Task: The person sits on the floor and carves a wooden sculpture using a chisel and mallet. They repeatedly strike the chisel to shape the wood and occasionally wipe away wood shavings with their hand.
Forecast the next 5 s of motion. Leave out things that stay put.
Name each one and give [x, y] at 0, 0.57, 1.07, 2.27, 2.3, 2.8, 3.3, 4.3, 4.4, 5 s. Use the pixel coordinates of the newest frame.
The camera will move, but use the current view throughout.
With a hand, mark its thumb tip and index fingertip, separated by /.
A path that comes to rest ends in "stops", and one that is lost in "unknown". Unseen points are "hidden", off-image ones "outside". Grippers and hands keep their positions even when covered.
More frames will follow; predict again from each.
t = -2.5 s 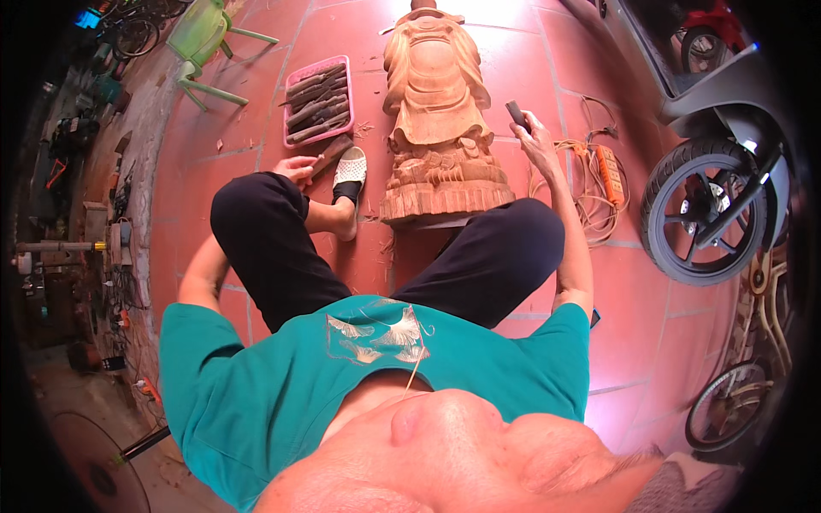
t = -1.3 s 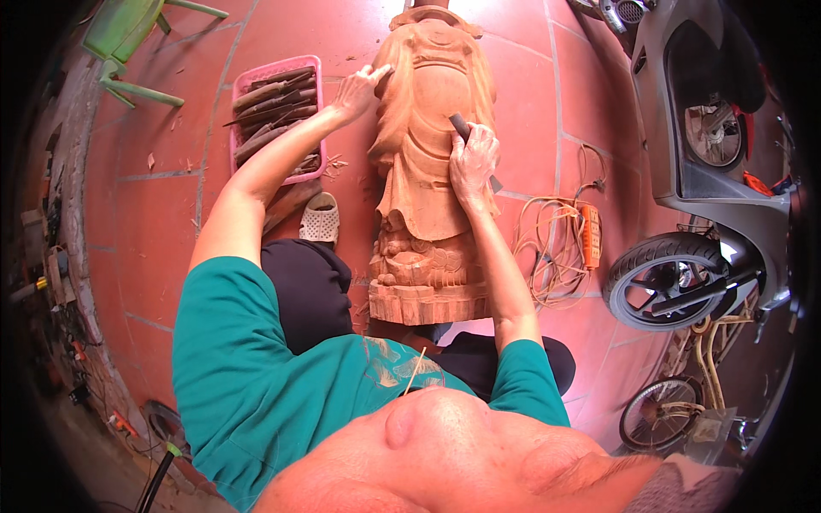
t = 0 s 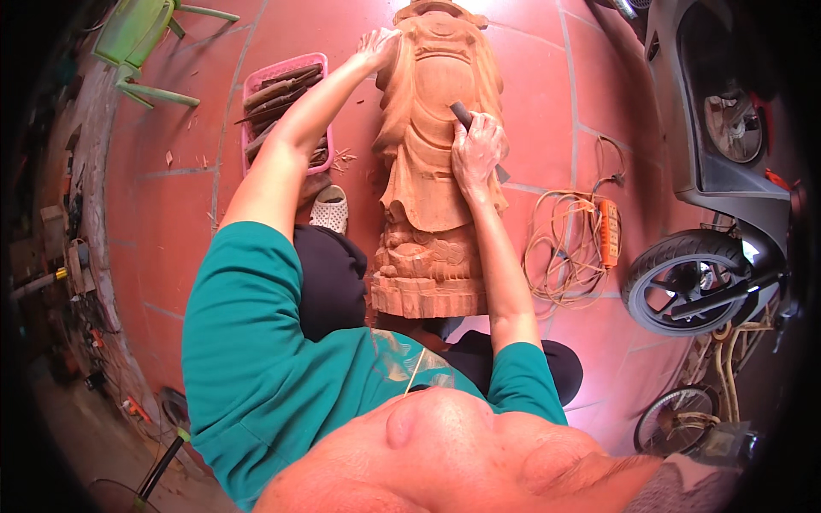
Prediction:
small thin carving chisel: [372, 51] [355, 65] [369, 80] [366, 62] [366, 59] [366, 76] [367, 67] [377, 44] [382, 35] [383, 33]
left hand: [391, 41]/[396, 37] [367, 52]/[386, 37] [385, 70]/[398, 59] [387, 53]/[398, 47] [389, 49]/[399, 44] [388, 67]/[403, 60] [388, 61]/[404, 57] [396, 46]/[408, 41] [399, 41]/[407, 37] [403, 40]/[401, 39]

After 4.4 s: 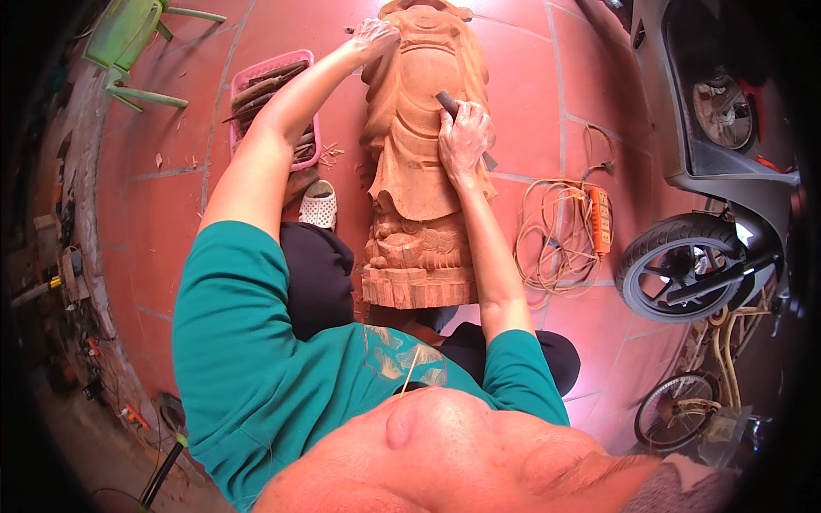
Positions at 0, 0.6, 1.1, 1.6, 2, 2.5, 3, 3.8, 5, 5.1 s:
small thin carving chisel: [372, 33] [374, 31] [368, 35] [366, 51] [364, 65] [361, 84] [373, 80] [368, 67] [383, 39] [382, 49]
left hand: [389, 39]/[397, 35] [393, 38]/[391, 37] [390, 37]/[387, 37] [384, 70]/[394, 72] [390, 51]/[390, 50] [378, 83]/[398, 76] [392, 80]/[398, 73] [393, 67]/[395, 63] [399, 44]/[397, 44] [398, 54]/[396, 52]

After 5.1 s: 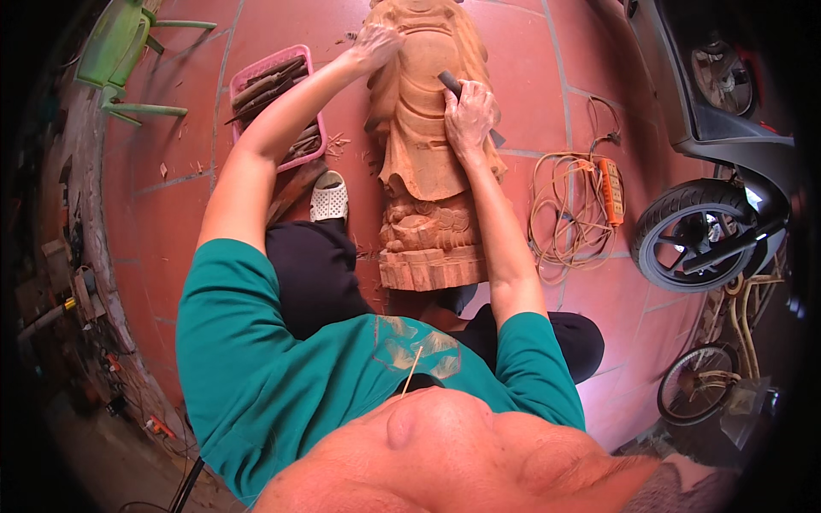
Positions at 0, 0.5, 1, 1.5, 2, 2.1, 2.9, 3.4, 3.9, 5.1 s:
small thin carving chisel: [375, 37] [367, 56] [373, 38] [369, 36] hidden hidden hidden hidden hidden [363, 73]
left hand: [391, 40]/[389, 39] [394, 57]/[391, 55] [392, 39]/[389, 40] [392, 40]/[386, 39] [295, 201]/[293, 196] [291, 271]/[291, 271] [324, 299]/[327, 299] [300, 290]/[301, 290] [271, 257]/[272, 256] [373, 67]/[373, 56]

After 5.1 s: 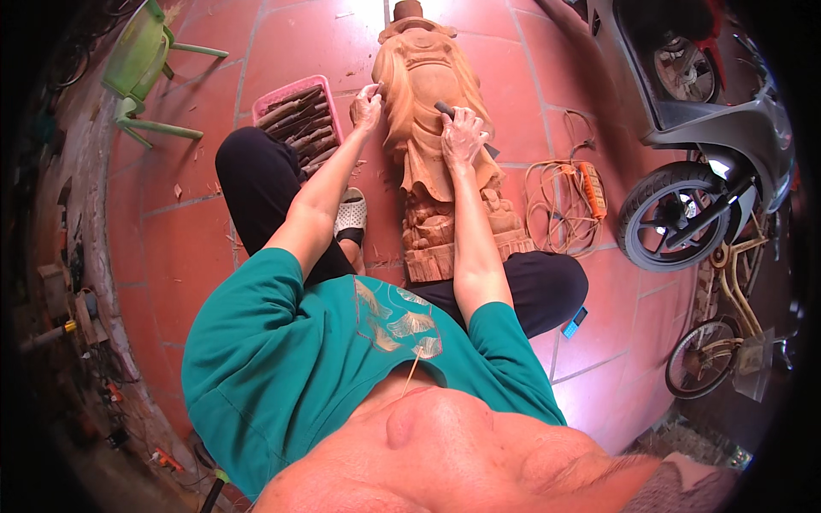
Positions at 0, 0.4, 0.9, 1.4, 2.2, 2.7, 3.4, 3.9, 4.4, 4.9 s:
small thin carving chisel: [369, 100] [365, 91] [363, 92] [364, 81] [364, 87] [364, 65] [364, 72] [353, 75] stops
left hand: [378, 95]/[377, 85] [377, 79]/[382, 74] [382, 80]/[377, 79] [384, 74]/[381, 72] [383, 79]/[378, 77] [384, 63]/[379, 61] [382, 63]/[378, 61] [372, 61]/[369, 59] [376, 71]/[375, 69] [374, 69]/[373, 67]

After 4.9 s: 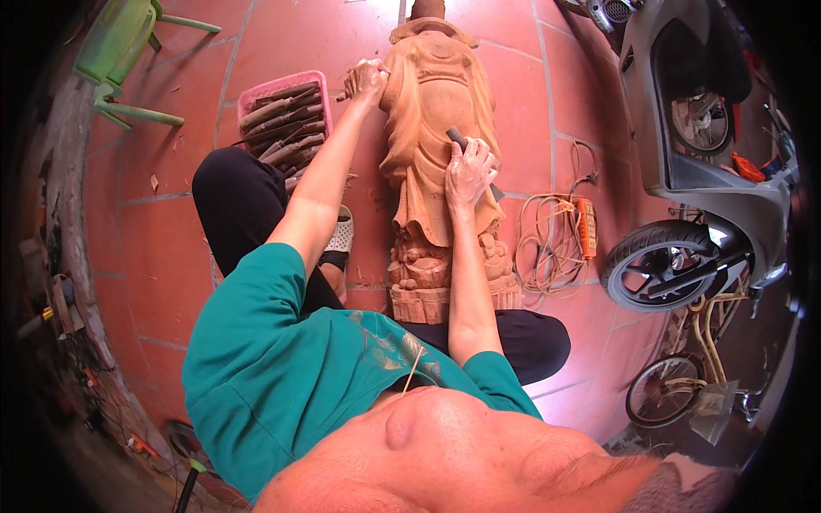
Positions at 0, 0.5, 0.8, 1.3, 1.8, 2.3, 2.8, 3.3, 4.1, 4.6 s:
small thin carving chisel: [362, 83] [362, 87] [376, 66] [377, 66] [364, 76] [373, 83] [381, 62] [377, 57] [396, 44] [403, 32]
left hand: [389, 75]/[388, 72] [388, 76]/[388, 73] [385, 102]/[385, 100] [384, 96]/[383, 94] [394, 78]/[393, 75] [391, 78]/[388, 75] [409, 49]/[405, 48] [401, 48]/[402, 45] [412, 48]/[407, 48] [412, 42]/[408, 43]

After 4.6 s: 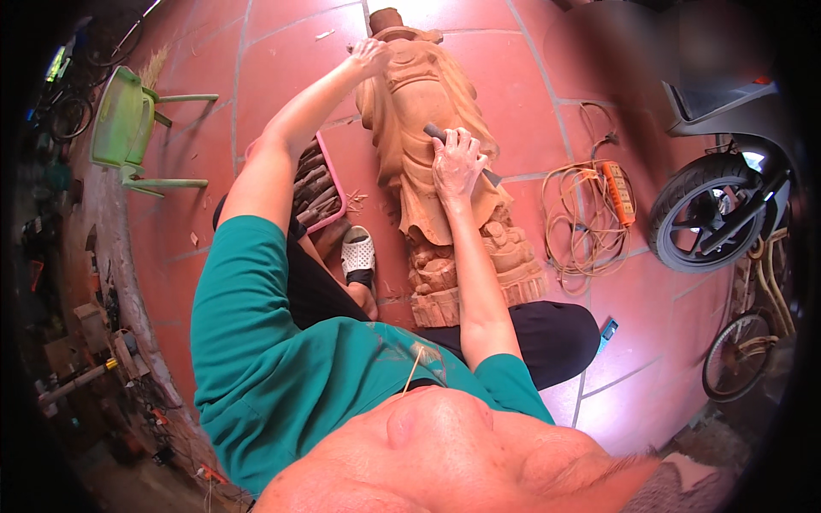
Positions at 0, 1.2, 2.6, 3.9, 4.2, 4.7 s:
small thin carving chisel: [367, 51] [368, 65] stops
left hand: [379, 58]/[376, 60] [382, 70]/[381, 69] [390, 82]/[389, 87] [379, 77]/[380, 80] [378, 65]/[377, 63] [384, 76]/[380, 81]

